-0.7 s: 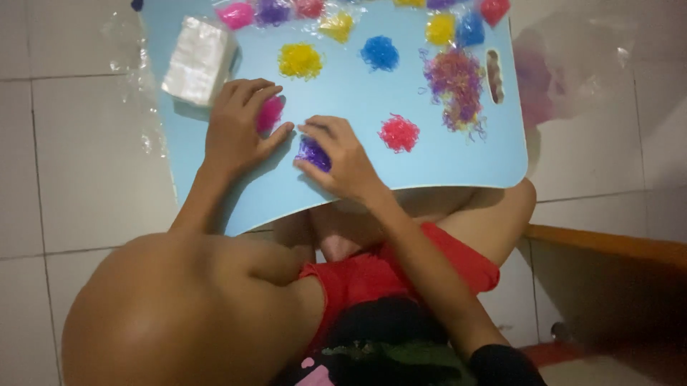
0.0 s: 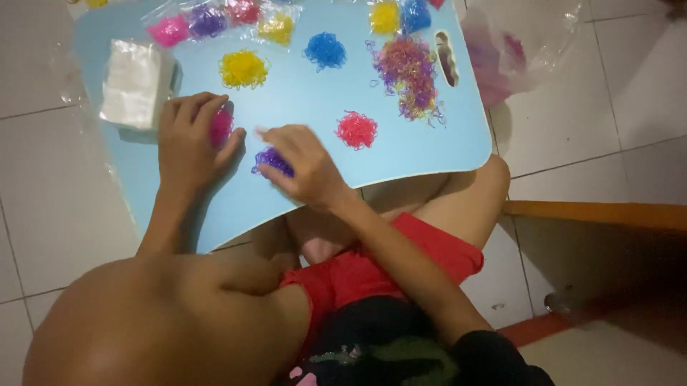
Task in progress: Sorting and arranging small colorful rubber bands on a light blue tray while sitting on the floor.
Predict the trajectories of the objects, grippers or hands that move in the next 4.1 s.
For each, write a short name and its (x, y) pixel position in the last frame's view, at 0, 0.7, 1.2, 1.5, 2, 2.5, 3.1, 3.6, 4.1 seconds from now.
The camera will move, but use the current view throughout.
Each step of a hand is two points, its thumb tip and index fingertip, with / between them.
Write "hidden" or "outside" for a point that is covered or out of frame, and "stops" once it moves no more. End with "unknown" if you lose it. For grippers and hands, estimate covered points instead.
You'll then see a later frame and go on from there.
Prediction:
small pink rubber band: hidden hidden (437, 92) (443, 91) (300, 122) (244, 143) hidden hidden hidden
left hand: (239, 125)/(223, 100) (240, 123)/(223, 101) (239, 124)/(222, 99) (238, 124)/(222, 100) (241, 139)/(230, 120) (245, 144)/(243, 134) (208, 108)/(204, 106) (220, 115)/(202, 91) (234, 115)/(224, 101)
right hand: (256, 165)/(257, 141) (449, 105)/(450, 95) (440, 94)/(441, 91) (446, 92)/(444, 90) (303, 118)/(303, 112) (246, 143)/(244, 137) (223, 297)/(218, 292) unknown

